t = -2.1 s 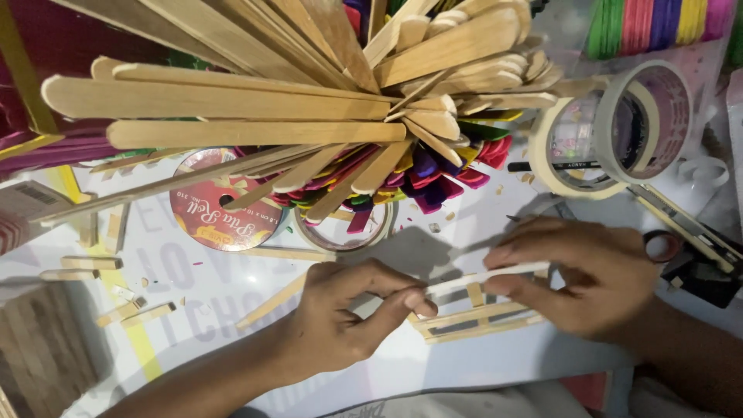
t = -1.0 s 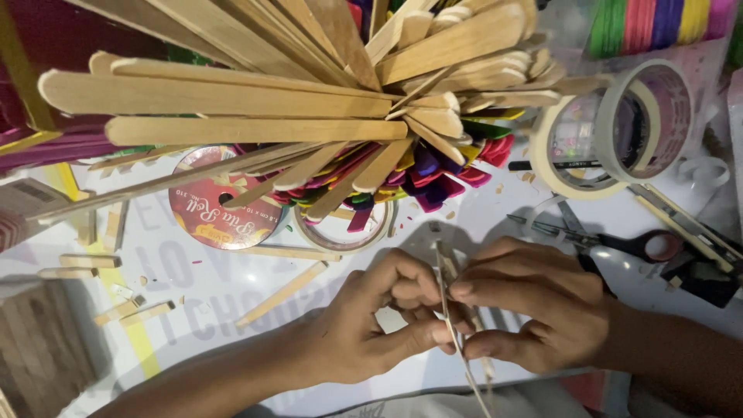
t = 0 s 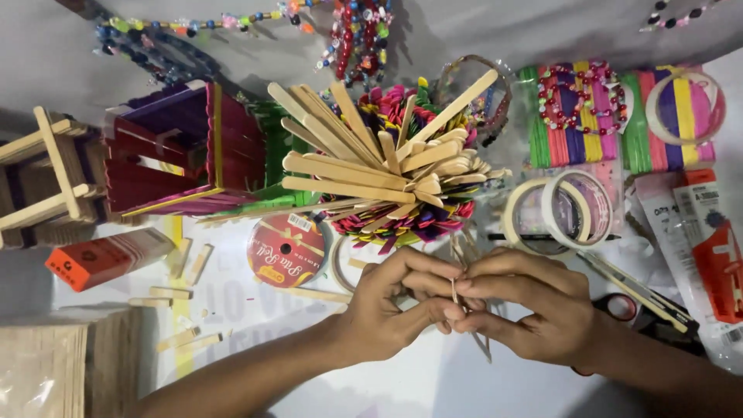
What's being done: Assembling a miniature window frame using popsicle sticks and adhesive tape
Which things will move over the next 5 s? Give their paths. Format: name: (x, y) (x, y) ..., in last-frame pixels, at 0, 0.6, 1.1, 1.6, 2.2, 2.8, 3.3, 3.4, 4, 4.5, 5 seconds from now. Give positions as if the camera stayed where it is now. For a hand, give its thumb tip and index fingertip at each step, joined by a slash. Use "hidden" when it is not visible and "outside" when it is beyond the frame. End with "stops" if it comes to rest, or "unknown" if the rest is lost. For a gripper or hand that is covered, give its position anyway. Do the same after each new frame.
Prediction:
popsicle stick window frame: (467, 290) (464, 293) (463, 275) (463, 273) (495, 251) (510, 236) (455, 285) (462, 294) (460, 291) stops
left hand: (455, 305)/(457, 273) (450, 313)/(446, 278) (458, 330)/(449, 296) (457, 335)/(450, 303) (448, 308)/(460, 282) (450, 310)/(458, 273) (455, 312)/(461, 297) (455, 312)/(460, 303) (437, 318)/(469, 330) (450, 328)/(469, 331) (452, 316)/(462, 310)
right hand: (458, 324)/(463, 283) (450, 328)/(456, 289) (457, 337)/(465, 308) (456, 340)/(459, 317) (452, 313)/(451, 300) (465, 309)/(462, 295) (475, 324)/(475, 307) (477, 329)/(478, 307) (474, 348)/(476, 347) (472, 350)/(478, 349) (475, 356)/(461, 330)

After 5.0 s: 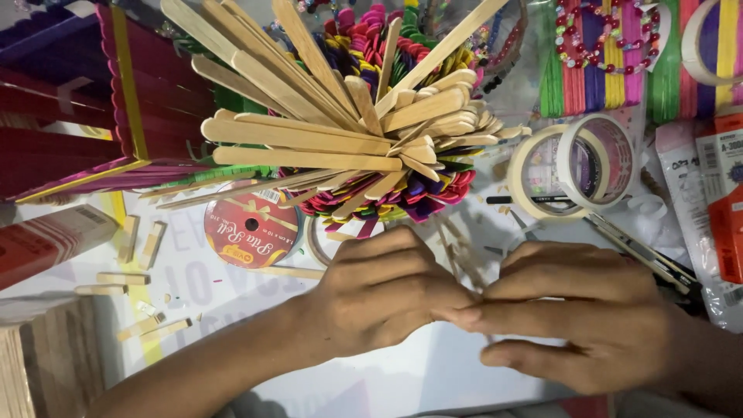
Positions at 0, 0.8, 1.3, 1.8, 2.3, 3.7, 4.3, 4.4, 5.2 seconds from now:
popsicle stick window frame: (464, 273) (459, 319) (461, 318) (457, 319) (457, 316) (467, 277) (467, 275) (468, 272) (482, 249)
left hand: (461, 308)/(472, 299) (468, 308)/(471, 293) (461, 317)/(476, 309) (462, 323)/(473, 310) (463, 322)/(474, 313) (473, 338)/(479, 315) (472, 333)/(475, 311) (472, 329)/(477, 306) (463, 322)/(469, 297)
right hand: (482, 346)/(467, 318) (473, 334)/(484, 318) (471, 339)/(474, 320) (472, 337)/(474, 317) (469, 339)/(472, 321) (479, 360)/(474, 341) (485, 362)/(500, 357) (484, 356)/(504, 355) (477, 342)/(490, 332)

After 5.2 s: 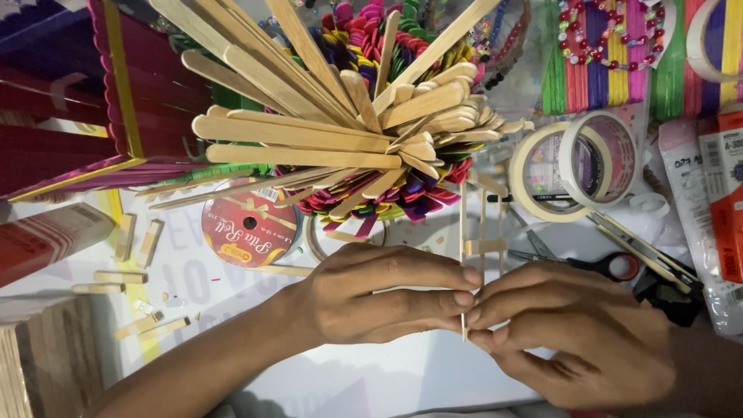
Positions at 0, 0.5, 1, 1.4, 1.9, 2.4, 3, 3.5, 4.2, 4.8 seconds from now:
popsicle stick window frame: (483, 250) (487, 247) (494, 247) (496, 248) (471, 258) (509, 277) (489, 343) (468, 313) (476, 320) (480, 326)
white tape backing strip: hidden hidden hidden hidden hidden (517, 369) (537, 345) hidden hidden hidden
left hand: (464, 324)/(470, 299) (463, 323)/(466, 297) (462, 325)/(467, 299) (463, 327)/(467, 300) (471, 325)/(472, 308) (465, 373)/(464, 375) (478, 319)/(492, 295) (471, 300)/(478, 270) (474, 316)/(479, 278) (474, 313)/(475, 281)
right hand: (477, 344)/(491, 335) (469, 337)/(495, 330) (469, 347)/(499, 349) (472, 346)/(503, 350) (486, 340)/(484, 340) (593, 401)/(548, 350) (514, 333)/(506, 327) (489, 285)/(490, 260) (501, 294)/(485, 277) (518, 298)/(484, 275)

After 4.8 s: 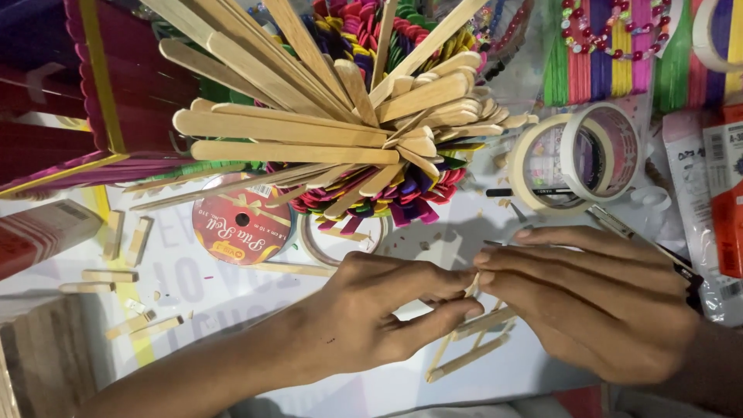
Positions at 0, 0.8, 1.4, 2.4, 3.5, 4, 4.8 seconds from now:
popsicle stick window frame: (478, 325) (478, 340) (463, 339) (459, 343) stops
left hand: (472, 312)/(474, 279) (471, 313)/(470, 288) (471, 316)/(483, 286) (471, 327)/(485, 299) (472, 327)/(487, 300) (471, 330)/(483, 302) (470, 321)/(474, 302)
right hand: (518, 296)/(482, 273) (514, 311)/(478, 279) (515, 313)/(484, 284) (519, 315)/(492, 295) (545, 359)/(487, 305) (527, 344)/(491, 307) (523, 331)/(486, 296)

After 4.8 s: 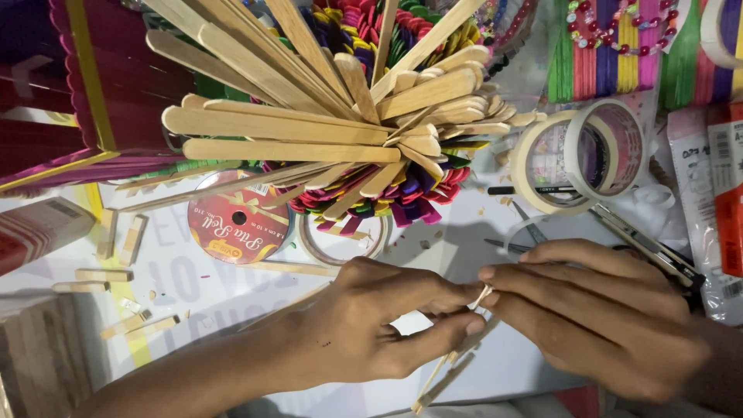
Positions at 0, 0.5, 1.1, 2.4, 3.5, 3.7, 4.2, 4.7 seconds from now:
popsicle stick window frame: (457, 348) (460, 351) (470, 359) (492, 377) (424, 331) (391, 324) outside (269, 408)
trimmed plain popsicle stick: (284, 312) (284, 312) (284, 312) (284, 312) (284, 312) (284, 312) (284, 312) (321, 320)
left hand: (472, 324)/(476, 305) (474, 330)/(486, 302) (476, 327)/(479, 304) (490, 348)/(486, 317) (355, 286)/(355, 298) (322, 292)/(323, 305) outside/(166, 416) (167, 396)/(185, 384)
right hand: (527, 335)/(489, 298) (531, 330)/(496, 301) (499, 328)/(536, 327) (517, 338)/(519, 331) (696, 195)/(672, 211) (686, 191)/(674, 150) (432, 313)/(405, 306) (365, 317)/(366, 323)

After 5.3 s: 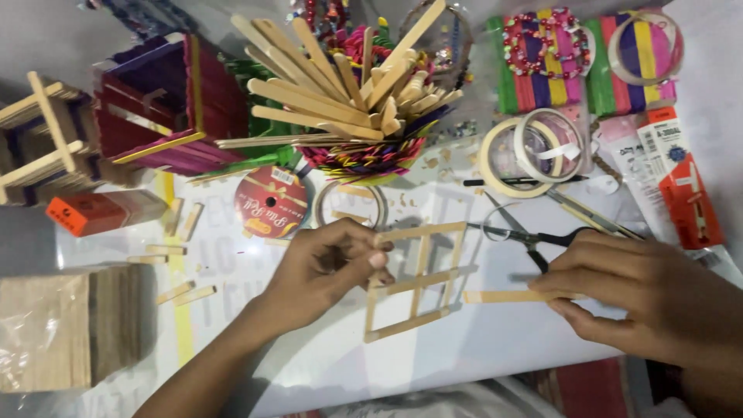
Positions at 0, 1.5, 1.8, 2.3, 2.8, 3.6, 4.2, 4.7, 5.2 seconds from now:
popsicle stick window frame: (418, 282) (442, 266) (444, 267) (447, 268) (445, 277) (440, 279) (436, 270) stops
trimmed plain popsicle stick: (517, 296) (441, 224) (442, 227) (444, 228) (442, 231) (439, 232) (437, 226) (434, 224) (436, 233)
left hand: (379, 261)/(381, 256) (404, 243)/(407, 247) (404, 242)/(405, 246) (403, 239)/(404, 246) (398, 238)/(396, 253) (398, 238)/(396, 253) (398, 235)/(400, 246) (399, 235)/(404, 242) (400, 246)/(395, 248)
right hand: (553, 307)/(528, 286) (462, 232)/(461, 217) (463, 230)/(462, 217) (468, 232)/(464, 220) (463, 235)/(464, 226) (462, 242)/(456, 229) (459, 236)/(452, 224) (460, 235)/(453, 222) (461, 241)/(453, 229)

